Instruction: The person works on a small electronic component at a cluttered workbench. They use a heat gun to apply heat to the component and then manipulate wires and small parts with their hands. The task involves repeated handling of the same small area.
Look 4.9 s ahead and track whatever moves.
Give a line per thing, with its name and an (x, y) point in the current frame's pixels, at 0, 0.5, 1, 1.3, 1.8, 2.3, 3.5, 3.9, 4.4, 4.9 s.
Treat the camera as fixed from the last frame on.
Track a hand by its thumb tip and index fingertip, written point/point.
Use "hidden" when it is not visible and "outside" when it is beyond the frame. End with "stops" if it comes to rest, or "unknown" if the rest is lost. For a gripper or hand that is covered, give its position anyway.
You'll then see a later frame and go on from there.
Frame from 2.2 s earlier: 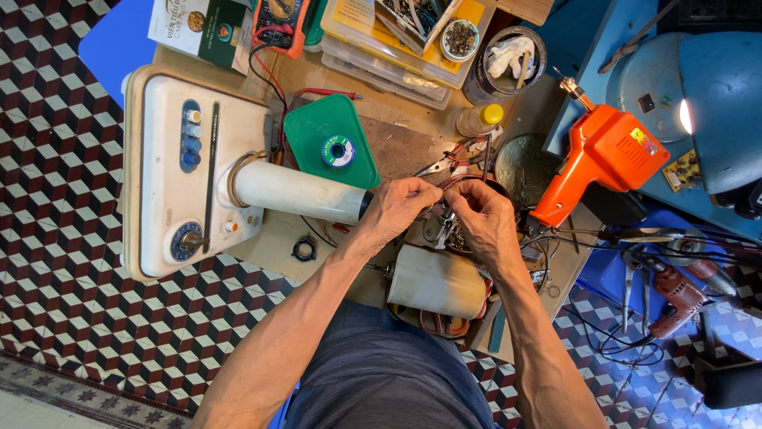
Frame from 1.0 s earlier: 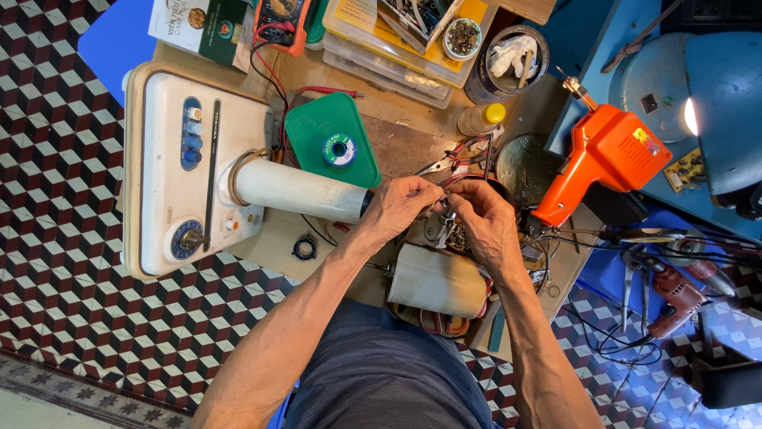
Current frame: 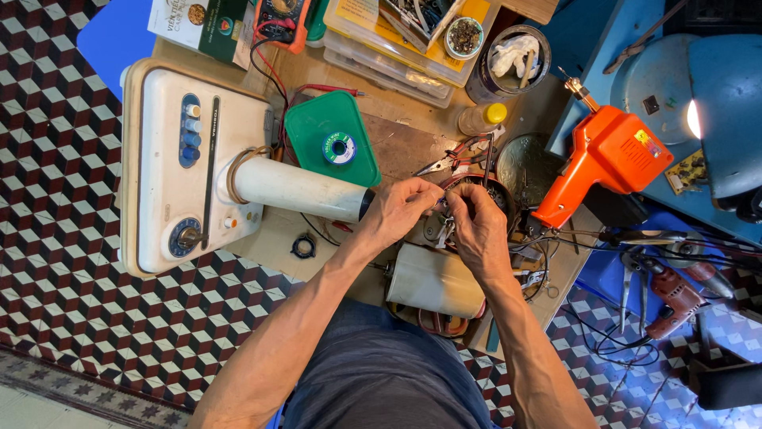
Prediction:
right hand: (451, 197)/(453, 197) (452, 198)/(454, 197) (469, 195)/(459, 191) (465, 198)/(466, 192) (460, 204)/(465, 199) (459, 206)/(463, 200) (454, 208)/(460, 201) stops

